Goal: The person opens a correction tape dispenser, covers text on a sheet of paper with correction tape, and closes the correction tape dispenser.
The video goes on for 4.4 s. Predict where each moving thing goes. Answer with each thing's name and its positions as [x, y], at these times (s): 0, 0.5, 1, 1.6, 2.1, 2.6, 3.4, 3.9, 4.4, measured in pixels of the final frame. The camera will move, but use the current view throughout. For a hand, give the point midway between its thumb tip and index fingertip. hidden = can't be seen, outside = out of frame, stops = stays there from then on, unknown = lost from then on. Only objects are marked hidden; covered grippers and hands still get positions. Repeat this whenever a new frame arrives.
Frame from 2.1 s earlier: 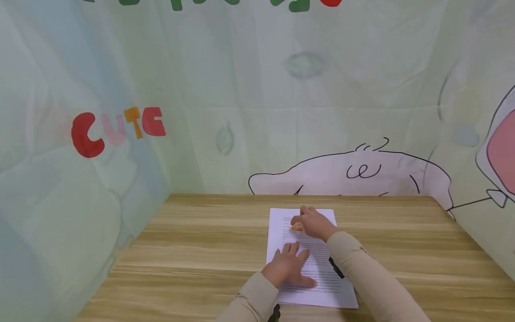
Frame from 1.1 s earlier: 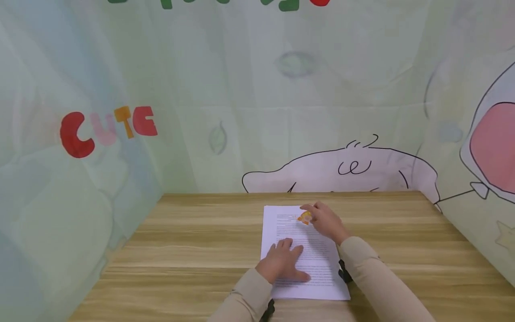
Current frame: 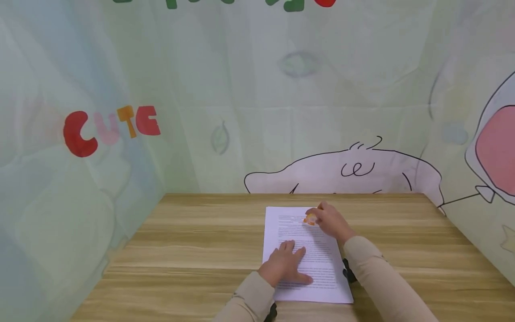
orange correction tape dispenser: [311, 219] [314, 219] [312, 223] [310, 225] [318, 225] [322, 225] [321, 219] [309, 221] [298, 224]
right hand: [301, 216] [305, 216] [303, 221] [302, 221] [309, 222] [313, 222] [312, 216] [299, 219] [288, 222]

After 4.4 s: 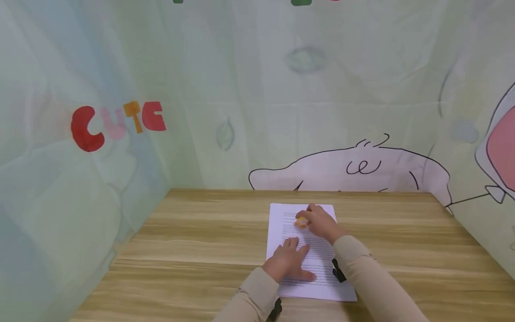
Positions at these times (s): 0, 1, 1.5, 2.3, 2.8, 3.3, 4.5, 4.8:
orange correction tape dispenser: [302, 222] [298, 223] [304, 223] [311, 224] [321, 218] [321, 222] [320, 225] [318, 225]
right hand: [292, 219] [289, 220] [294, 221] [303, 219] [311, 215] [310, 220] stops

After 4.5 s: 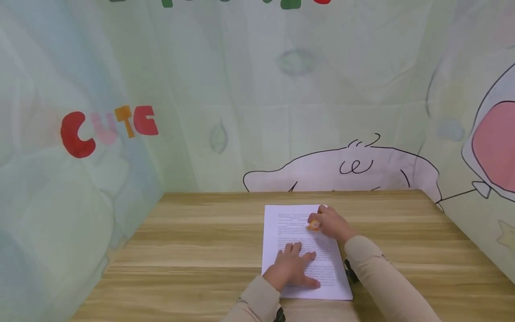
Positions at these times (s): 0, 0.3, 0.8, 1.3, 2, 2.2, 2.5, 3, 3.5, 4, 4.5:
orange correction tape dispenser: [315, 225] [313, 225] [314, 226] [319, 225] [329, 226] [330, 226] [330, 227] [338, 224] [323, 225] [309, 227] [295, 224]
right hand: [304, 222] [304, 222] [304, 222] [308, 223] [316, 224] [317, 223] [319, 224] [328, 221] [315, 222] [300, 223] [286, 220]

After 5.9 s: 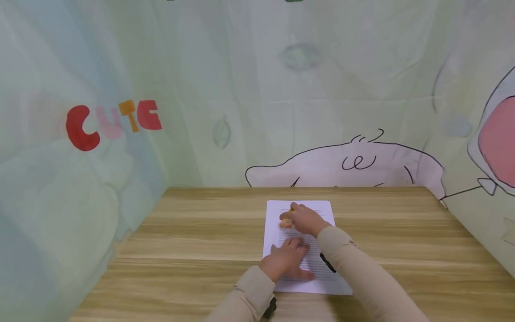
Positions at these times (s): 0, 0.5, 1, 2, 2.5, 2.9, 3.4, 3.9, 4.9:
orange correction tape dispenser: [286, 223] [286, 223] [288, 223] [303, 214] [316, 214] [317, 221] stops
left hand: [300, 261] [289, 264] stops
right hand: [277, 219] [278, 219] [279, 218] [295, 210] [306, 212] [308, 218] stops

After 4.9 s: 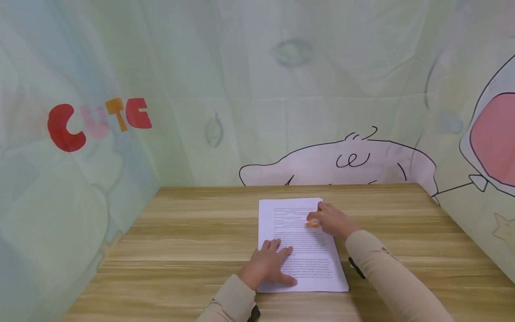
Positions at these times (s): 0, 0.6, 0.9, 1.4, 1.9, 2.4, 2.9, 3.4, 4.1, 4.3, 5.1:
orange correction tape dispenser: [313, 224] [320, 222] [324, 222] [327, 221] [326, 221] [323, 223] [308, 224] [294, 224] [292, 225] [292, 225] [299, 224]
right hand: [304, 219] [309, 220] [311, 221] [317, 217] [316, 218] [314, 220] [298, 221] [283, 221] [283, 222] [284, 222] [289, 222]

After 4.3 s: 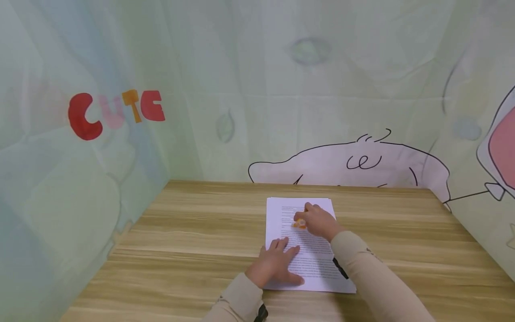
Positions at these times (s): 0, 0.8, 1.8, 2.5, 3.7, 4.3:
orange correction tape dispenser: [299, 224] [307, 224] [325, 220] [331, 223] [333, 225] [338, 220]
right hand: [291, 221] [297, 221] [316, 217] [321, 220] [321, 222] [327, 216]

